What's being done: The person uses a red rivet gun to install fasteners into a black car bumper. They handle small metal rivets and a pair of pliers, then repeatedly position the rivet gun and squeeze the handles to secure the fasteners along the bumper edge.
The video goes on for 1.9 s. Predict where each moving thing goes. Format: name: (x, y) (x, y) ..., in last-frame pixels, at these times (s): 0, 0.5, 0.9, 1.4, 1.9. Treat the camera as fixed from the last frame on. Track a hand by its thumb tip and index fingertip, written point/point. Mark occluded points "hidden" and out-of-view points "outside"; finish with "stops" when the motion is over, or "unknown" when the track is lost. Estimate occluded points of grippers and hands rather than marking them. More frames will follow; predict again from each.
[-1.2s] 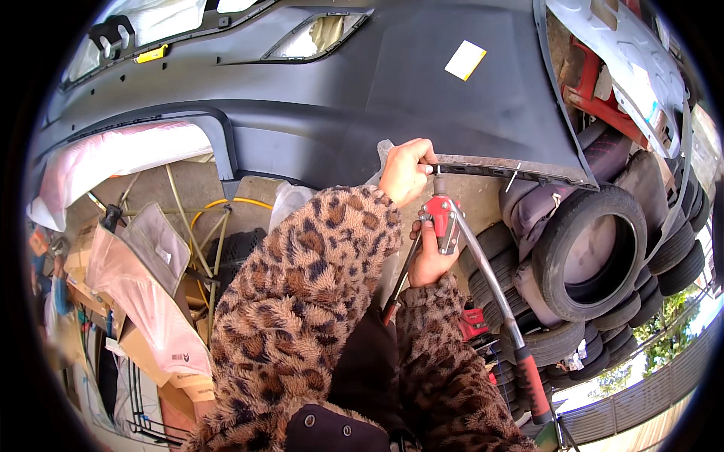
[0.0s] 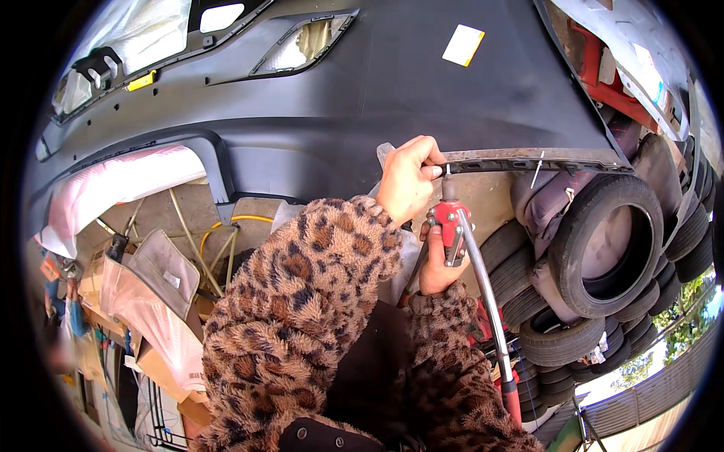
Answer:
red long-handled rivet gun: (450, 223) (444, 212) (435, 203) (443, 228) (431, 207)
left hand: (436, 169)/(435, 164) (426, 170)/(427, 165) (407, 202)/(411, 192) (334, 385)/(368, 374) (306, 368)/(354, 357)
right hand: (433, 229)/(441, 216) (432, 222)/(440, 206) (415, 219)/(451, 188) (404, 228)/(449, 188) (422, 296)/(424, 297)

